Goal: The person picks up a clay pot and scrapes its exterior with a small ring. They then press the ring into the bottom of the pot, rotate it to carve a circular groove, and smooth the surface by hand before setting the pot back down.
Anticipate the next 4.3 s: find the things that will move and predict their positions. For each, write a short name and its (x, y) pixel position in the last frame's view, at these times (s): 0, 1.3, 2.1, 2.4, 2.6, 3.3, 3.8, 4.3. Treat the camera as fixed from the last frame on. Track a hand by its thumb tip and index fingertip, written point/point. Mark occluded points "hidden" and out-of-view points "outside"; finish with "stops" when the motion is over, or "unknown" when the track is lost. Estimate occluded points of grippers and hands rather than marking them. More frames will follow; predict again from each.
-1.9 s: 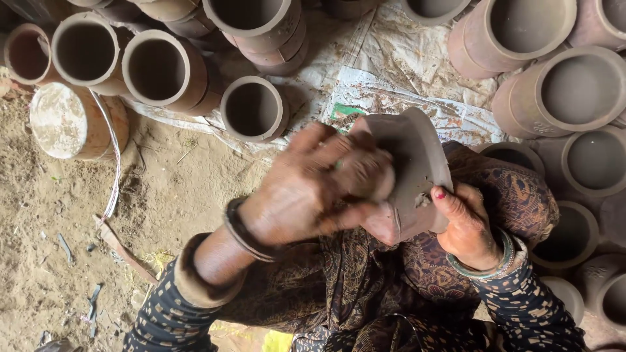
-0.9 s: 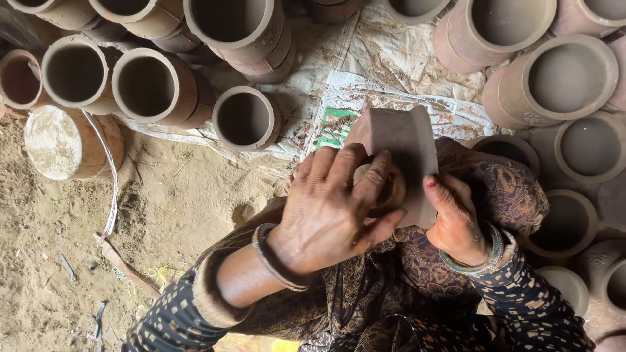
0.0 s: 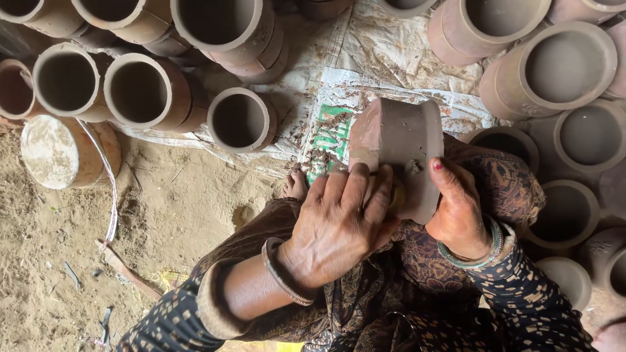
wide clay pot with reddish base: (396, 156) (398, 159) (401, 171) (402, 168) (398, 170) (351, 183) (383, 169) (406, 159)
small scraping ring: (384, 194) (351, 208) (342, 184) (376, 195) (333, 176) (294, 105) (313, 148) (363, 205)
left hand: (394, 226)/(384, 166) (353, 242)/(361, 188) (346, 218)/(352, 155) (370, 235)/(394, 180) (336, 216)/(349, 162) (287, 101)/(300, 92) (315, 154)/(303, 102) (378, 229)/(366, 170)
right hand: (431, 174)/(409, 157) (460, 152)/(427, 133) (458, 167)/(425, 148) (450, 173)/(417, 150) (458, 169)/(429, 148) (384, 226)/(373, 224) (437, 181)/(412, 147) (481, 164)/(444, 128)

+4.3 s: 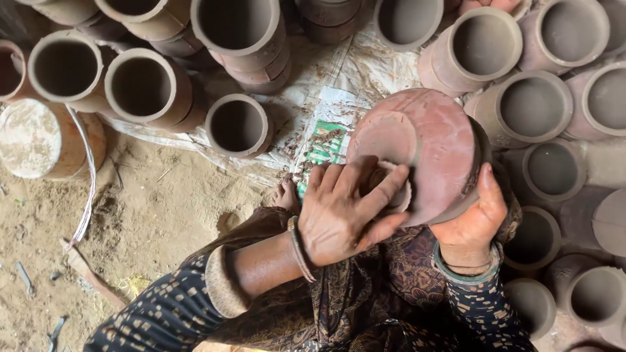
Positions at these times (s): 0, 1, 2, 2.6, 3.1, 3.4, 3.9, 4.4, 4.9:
wide clay pot with reddish base: (419, 156) (419, 173) (386, 163) (369, 178) (399, 158) (404, 154) (408, 166) (405, 158) (430, 137)
small scraping ring: (387, 188) (348, 146) (315, 120) (327, 95) (367, 147) (370, 180) (336, 133) (338, 122) (342, 130)
left hand: (399, 211)/(394, 154) (340, 186)/(370, 139) (297, 101)/(303, 94) (314, 81)/(304, 56) (387, 162)/(362, 123) (381, 207)/(381, 153) (343, 150)/(334, 93) (355, 155)/(366, 114) (349, 126)/(354, 112)
right hand: (489, 163)/(455, 132) (485, 178)/(462, 151) (421, 208)/(426, 192) (418, 172)/(392, 148) (439, 164)/(418, 139) (468, 159)/(434, 130) (477, 168)/(454, 139) (472, 170)/(447, 139) (452, 181)/(454, 165)

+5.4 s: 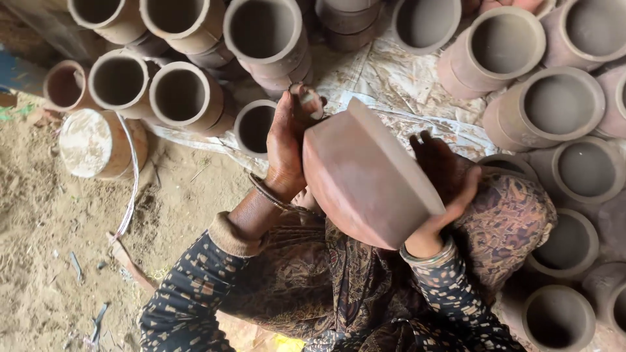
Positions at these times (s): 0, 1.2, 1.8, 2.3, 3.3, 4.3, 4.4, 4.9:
wide clay pot with reddish base: (370, 176) (347, 219) (324, 230) (322, 233) (341, 224) (324, 235) (325, 234) (356, 214)
small scraping ring: (306, 103) (277, 242) (367, 223) (358, 205) (305, 228) (361, 211) (360, 204) (285, 245)
left hand: (282, 93)/(307, 92) (296, 267)/(276, 213) (356, 239)/(381, 198) (333, 229)/(372, 195) (317, 255)/(320, 203) (357, 242)/(383, 193) (335, 236)/(378, 193) (293, 246)/(275, 214)
right hand: (481, 172)/(437, 144) (384, 232)/(371, 173) (369, 230)/(352, 187) (360, 236)/(351, 184) (369, 248)/(331, 175) (369, 246)/(357, 180) (366, 244)/(353, 177) (382, 228)/(375, 200)

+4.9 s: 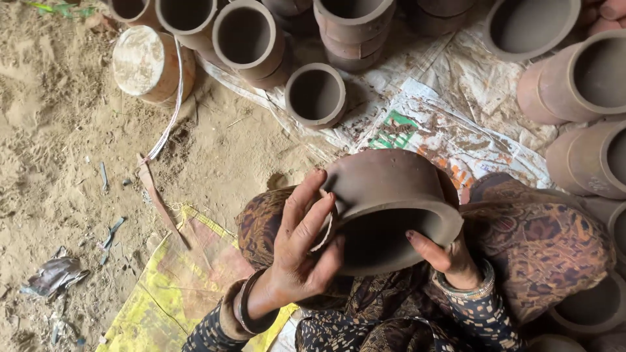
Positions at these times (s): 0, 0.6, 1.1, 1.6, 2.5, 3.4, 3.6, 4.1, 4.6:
wide clay pot with reddish base: (389, 211) (390, 221) (352, 218) (391, 226) (404, 220) (391, 219) (402, 221) (384, 217) (384, 220)
small scraping ring: (323, 222) (379, 213) (438, 246) (424, 206) (369, 222) (420, 171) (394, 203) (454, 234) (430, 207)
left hand: (328, 224)/(324, 188) (382, 240)/(412, 195) (423, 254)/(450, 226) (392, 232)/(437, 213) (371, 251)/(392, 214) (425, 206)/(453, 153) (394, 234)/(417, 169) (435, 252)/(478, 217) (395, 231)/(463, 205)
right hand: (412, 233)/(413, 203) (405, 244)/(399, 177) (388, 246)/(391, 200) (424, 236)/(435, 152) (438, 244)/(440, 172) (433, 240)/(438, 169) (433, 238)/(436, 169) (423, 244)/(421, 174) (415, 237)/(419, 187)

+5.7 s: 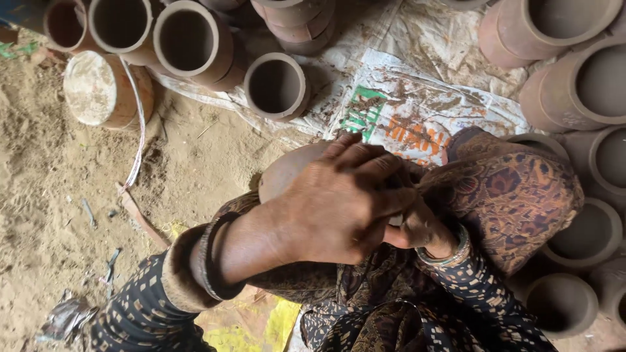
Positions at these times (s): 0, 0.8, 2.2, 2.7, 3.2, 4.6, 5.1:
wide clay pot with reddish base: (323, 191) (547, 124) (447, 35) (456, 29) (454, 1) stops
left hand: (392, 228)/(421, 187) (350, 220)/(371, 173) unknown
right hand: (375, 229)/(374, 160) (523, 187)/(541, 178) (469, 20)/outside (480, 12)/outside (423, 89)/(422, 84) (363, 188)/(362, 174) (377, 155)/(380, 149)

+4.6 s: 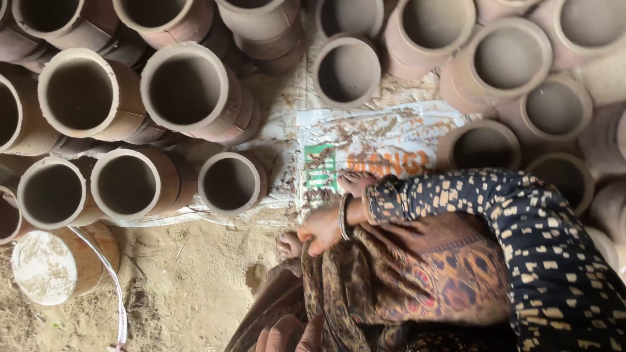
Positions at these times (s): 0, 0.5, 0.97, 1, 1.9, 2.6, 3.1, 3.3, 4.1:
small scraping ring: hidden hidden hidden hidden (211, 289) (147, 330) (205, 286) (178, 318) (274, 305)
small clay pot with seam: (233, 183) (233, 183) (233, 183) (233, 183) (253, 173) (234, 216) (270, 270) (284, 256) (290, 258)
right hand: (340, 259)/(333, 243) (338, 215)/(338, 206) (320, 180)/(317, 173) (317, 180)/(312, 171) (256, 180)/(260, 175) (256, 178)/(251, 179) (305, 258)/(286, 265) (316, 244)/(299, 231) (321, 243)/(312, 255)

